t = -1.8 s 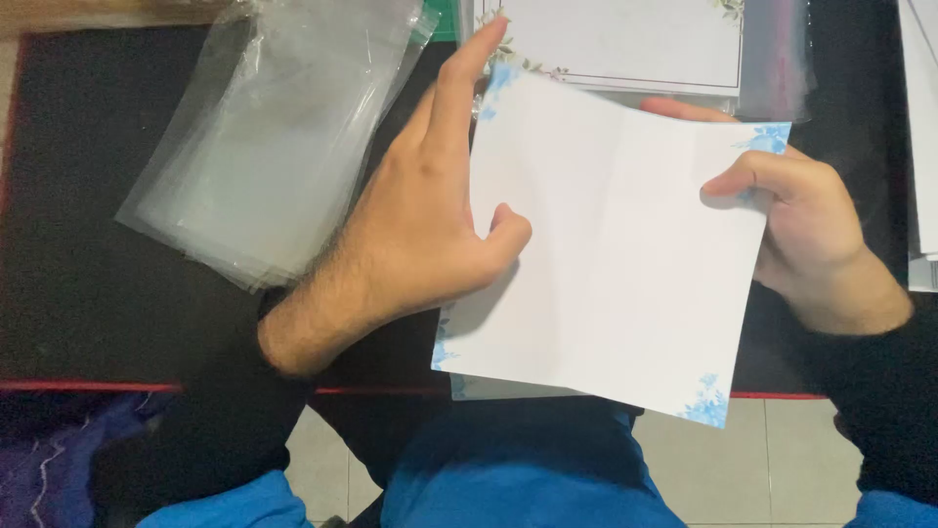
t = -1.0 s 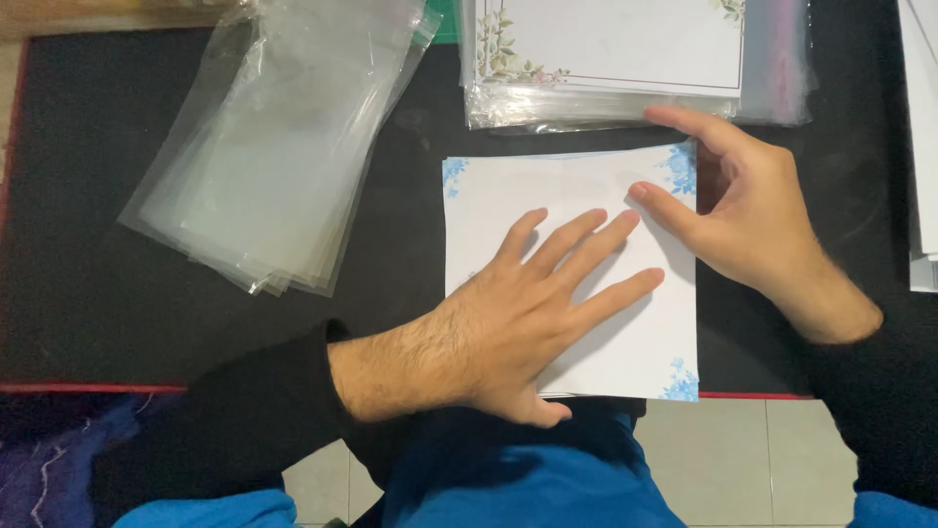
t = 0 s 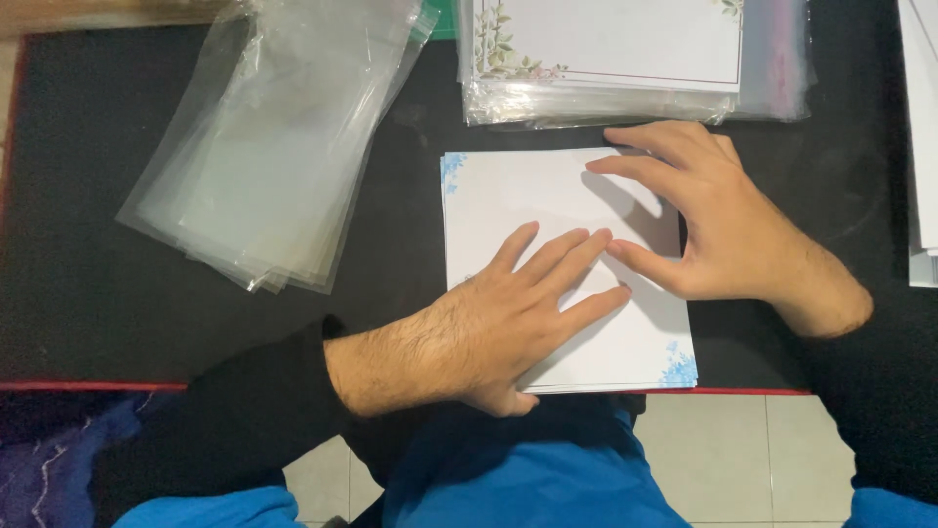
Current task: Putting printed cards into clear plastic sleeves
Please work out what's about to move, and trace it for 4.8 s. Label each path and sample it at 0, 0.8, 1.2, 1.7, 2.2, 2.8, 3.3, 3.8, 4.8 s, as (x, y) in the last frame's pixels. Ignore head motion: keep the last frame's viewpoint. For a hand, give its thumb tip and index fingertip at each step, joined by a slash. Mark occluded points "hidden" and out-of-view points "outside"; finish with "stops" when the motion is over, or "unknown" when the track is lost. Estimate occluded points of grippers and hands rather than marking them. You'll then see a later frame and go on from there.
left hand: (524, 409)/(624, 290) (500, 354)/(537, 166) (522, 355)/(541, 175) (562, 371)/(568, 187) (555, 379)/(558, 184) (570, 288)/(564, 179) (522, 355)/(560, 297) (561, 383)/(556, 390) (577, 385)/(568, 384)
right hand: (609, 247)/(594, 171) (611, 315)/(578, 192) (617, 347)/(567, 201) (616, 351)/(571, 189) (550, 380)/(557, 203) (590, 435)/(565, 316) (571, 432)/(560, 305) (551, 369)/(544, 264) (556, 360)/(542, 272)

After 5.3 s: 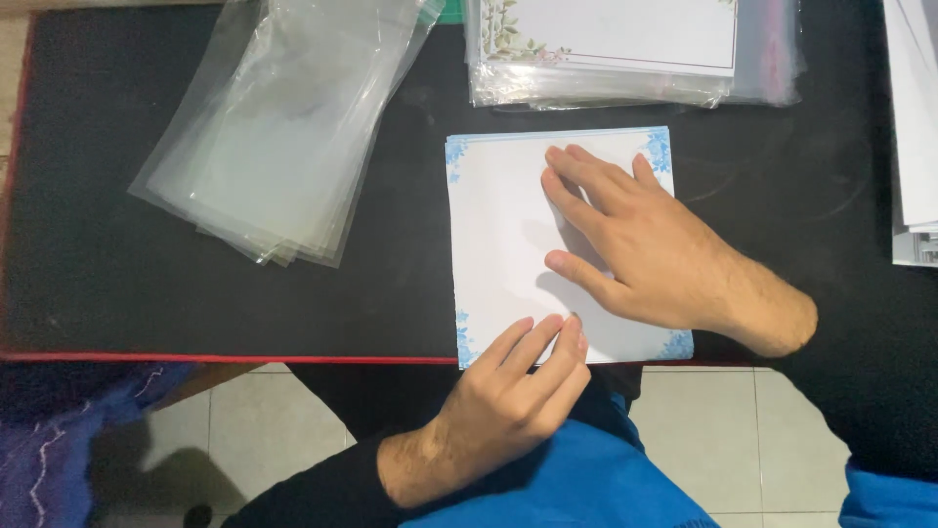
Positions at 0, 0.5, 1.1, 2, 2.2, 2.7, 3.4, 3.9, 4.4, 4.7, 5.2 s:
folded floral invitation card with blue corners inside: (607, 29) (607, 29) (607, 29) (607, 29) (607, 29) (607, 29) (607, 29) (607, 29) (607, 29) (607, 29) (619, 47)
left hand: (584, 342)/(568, 360) (578, 381)/(562, 306) (560, 230)/(576, 177) (560, 187)/(590, 143) (580, 233)/(610, 165) (574, 212)/(592, 140) (565, 326)/(567, 264) (552, 327)/(565, 264) (487, 143)/(488, 145) (559, 80)/(519, 114) (547, 81)/(565, 103)
right hand: (550, 263)/(543, 179) (582, 367)/(558, 250) (577, 375)/(558, 268) (575, 392)/(558, 318) (561, 382)/(570, 322) (561, 381)/(569, 323) (550, 400)/(562, 303) (568, 312)/(577, 211) (587, 316)/(575, 233) stops

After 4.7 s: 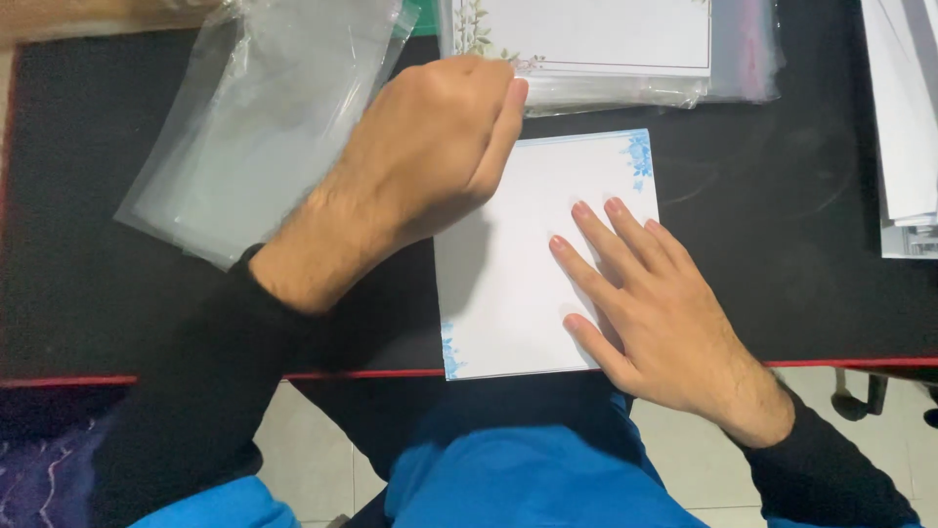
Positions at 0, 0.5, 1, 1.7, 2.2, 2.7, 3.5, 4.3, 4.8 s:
folded floral invitation card with blue corners inside: (582, 32) (585, 52) (590, 41) (599, 22) (555, 22) (512, 49) (485, 216) (472, 248) (465, 261)
clear plastic sleeve: (604, 37) (604, 52) (608, 42) (614, 25) (572, 26) (526, 58) (500, 221) (490, 250) (499, 257)
floral invitation card in a clear sleeve: hidden hidden (493, 122) (584, 59) hidden hidden (545, 25) stops
left hand: (518, 93)/(483, 127) (513, 91)/(532, 112) (403, 23)/(416, 19) (488, 43)/(510, 37) (497, 50)/(525, 62) (452, 5)/outside (450, 195)/(492, 109) (524, 174)/(539, 163) (508, 189)/(555, 122)
right hand: (567, 321)/(549, 241) (564, 325)/(550, 244) (644, 185)/(760, 29) outside outside (778, 35)/outside (575, 219)/(573, 95) (546, 270)/(565, 107) (615, 165)/(611, 90)

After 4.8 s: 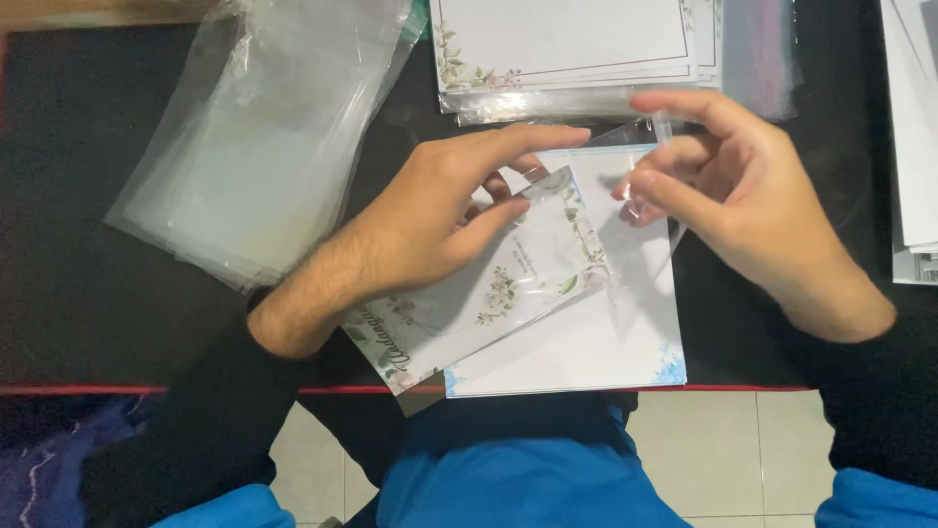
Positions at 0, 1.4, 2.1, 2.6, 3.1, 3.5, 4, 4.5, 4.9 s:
folded floral invitation card with blue corners inside: (476, 279) (490, 283) (613, 206) (600, 196) (591, 188) (585, 175) (608, 184) (573, 251) (584, 283)
clear plastic sleeve: (510, 274) (524, 284) (527, 269) (306, 147) (274, 144) stops
left hand: (524, 206)/(578, 140) (546, 222)/(569, 152) (528, 211)/(543, 146) (297, 54)/(268, 109) (530, 248)/(487, 88) (541, 272)/(541, 117) (548, 228)/(572, 117) (527, 229)/(494, 264) (499, 301)/(500, 288)
right hand: (635, 184)/(632, 106) (627, 233)/(607, 217) (733, 116)/(718, 124) unknown

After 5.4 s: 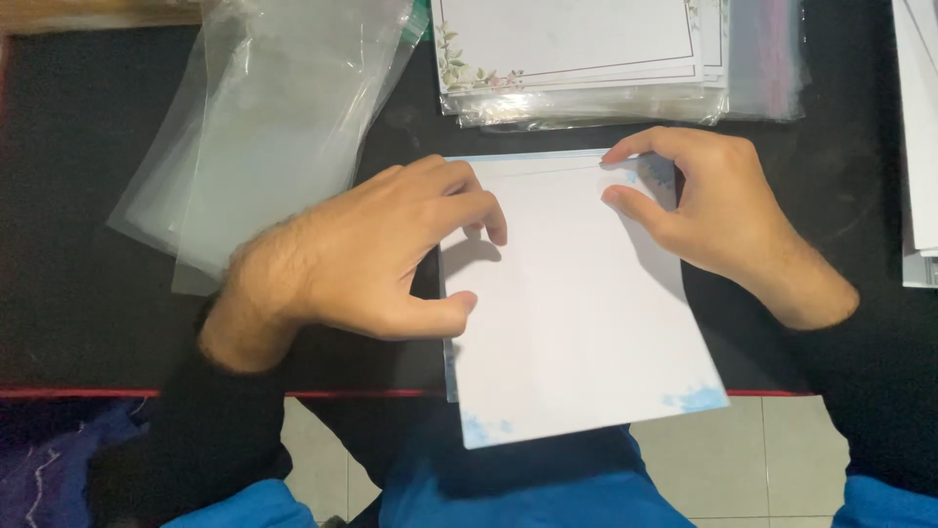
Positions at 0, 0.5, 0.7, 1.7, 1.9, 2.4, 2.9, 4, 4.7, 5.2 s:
folded floral invitation card with blue corners inside: (575, 296) (564, 283) (562, 280) stops
left hand: (470, 313)/(497, 249) (493, 439)/(567, 254) (476, 428)/(565, 261) (505, 425)/(557, 250) (532, 415)/(589, 269) (534, 415)/(605, 292) (550, 414)/(602, 285) (576, 361)/(549, 201) (553, 294)/(549, 187) (549, 280)/(557, 195)
right hand: (608, 194)/(610, 165) (611, 189)/(609, 159) (611, 186)/(607, 153) (617, 361)/(565, 190) (612, 343)/(569, 191) (606, 322)/(575, 171) (606, 321)/(571, 180) (552, 248)/(565, 155) (575, 398)/(555, 304) (570, 471)/(565, 363)

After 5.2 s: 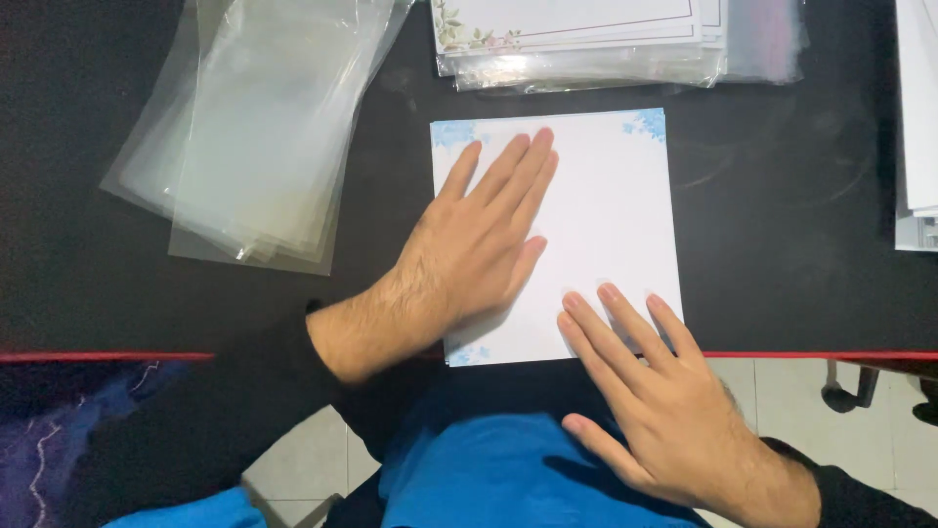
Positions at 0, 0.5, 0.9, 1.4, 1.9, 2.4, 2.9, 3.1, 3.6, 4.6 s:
left hand: (543, 241)/(552, 153) (536, 326)/(557, 262) (515, 341)/(559, 293) (547, 326)/(548, 329) (551, 341)/(545, 358) (563, 384)/(557, 335) (557, 249)/(555, 162) (564, 239)/(553, 145) (568, 233)/(550, 132) (561, 209)/(566, 121)
right hand: (563, 423)/(559, 318) (578, 377)/(562, 311) (567, 324)/(542, 231) (544, 253)/(535, 158) (544, 248)/(535, 149) (576, 330)/(545, 262) (583, 332)/(556, 279) (576, 362)/(555, 308) (563, 371)/(560, 323) (570, 351)/(560, 325)

